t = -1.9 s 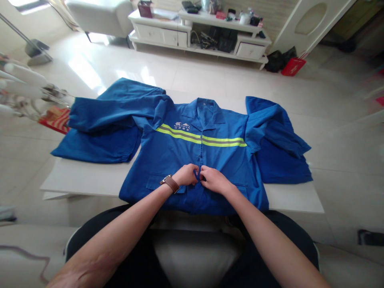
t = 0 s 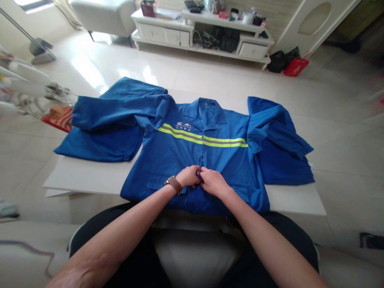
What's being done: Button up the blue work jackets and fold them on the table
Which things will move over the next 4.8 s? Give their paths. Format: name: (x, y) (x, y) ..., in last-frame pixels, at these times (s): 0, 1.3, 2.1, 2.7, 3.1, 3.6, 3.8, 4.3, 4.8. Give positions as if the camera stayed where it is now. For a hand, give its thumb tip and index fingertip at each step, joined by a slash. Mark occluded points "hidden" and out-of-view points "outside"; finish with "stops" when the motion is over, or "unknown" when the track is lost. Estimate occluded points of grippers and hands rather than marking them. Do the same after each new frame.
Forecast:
blue work jacket with reflective stripe: (202, 153) (202, 152) (202, 152) (202, 153) (202, 153) (203, 155) (204, 156) (204, 163) (205, 164)
left hand: (197, 182)/(200, 177) (199, 183)/(200, 174) (197, 180)/(201, 175) (198, 179)/(202, 175) (197, 182)/(200, 176) (198, 183)/(197, 188) (199, 186)/(197, 189) (200, 197)/(199, 200) (201, 176)/(203, 174)
right hand: (202, 181)/(200, 179) (203, 177)/(199, 174) (204, 180)/(200, 177) (202, 180)/(200, 177) (202, 181)/(199, 175) (205, 180)/(204, 177) (205, 175)/(206, 172) (207, 173)/(207, 172) (209, 175)/(208, 176)

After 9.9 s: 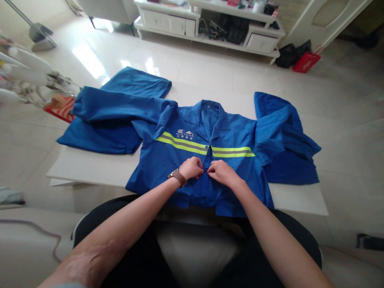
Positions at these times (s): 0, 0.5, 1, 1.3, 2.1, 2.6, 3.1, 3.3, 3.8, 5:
right hand: (210, 173)/(206, 175) (208, 174)/(205, 176) (209, 170)/(207, 172) (208, 171)/(205, 171) (210, 170)/(206, 171) (210, 170)/(206, 169) (210, 172)/(208, 175) (210, 174)/(208, 178) (211, 177)/(206, 176) (217, 161)/(211, 159)

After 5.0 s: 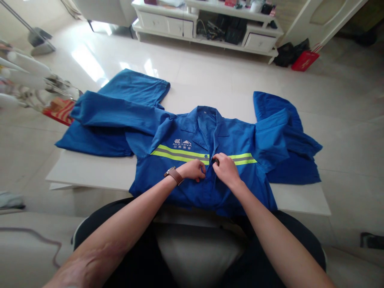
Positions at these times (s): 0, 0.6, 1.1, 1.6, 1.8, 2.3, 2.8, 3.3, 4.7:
left hand: (204, 177)/(206, 174) (205, 163)/(206, 157) (204, 163)/(207, 159) (204, 161)/(206, 161) (204, 161)/(205, 159) (204, 161)/(206, 161) (202, 163)/(205, 162) (202, 160)/(205, 160) (204, 161)/(205, 163)
right hand: (217, 162)/(211, 160) (217, 162)/(212, 159) (214, 163)/(209, 158) (211, 165)/(207, 159) stops

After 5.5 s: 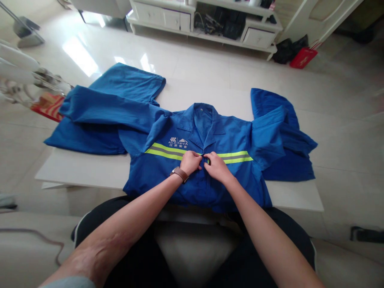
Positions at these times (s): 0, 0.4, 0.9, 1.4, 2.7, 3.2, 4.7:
right hand: (206, 163)/(203, 158) (206, 162)/(203, 156) (208, 158)/(205, 155) (208, 156)/(205, 155) (209, 157)/(205, 159) stops

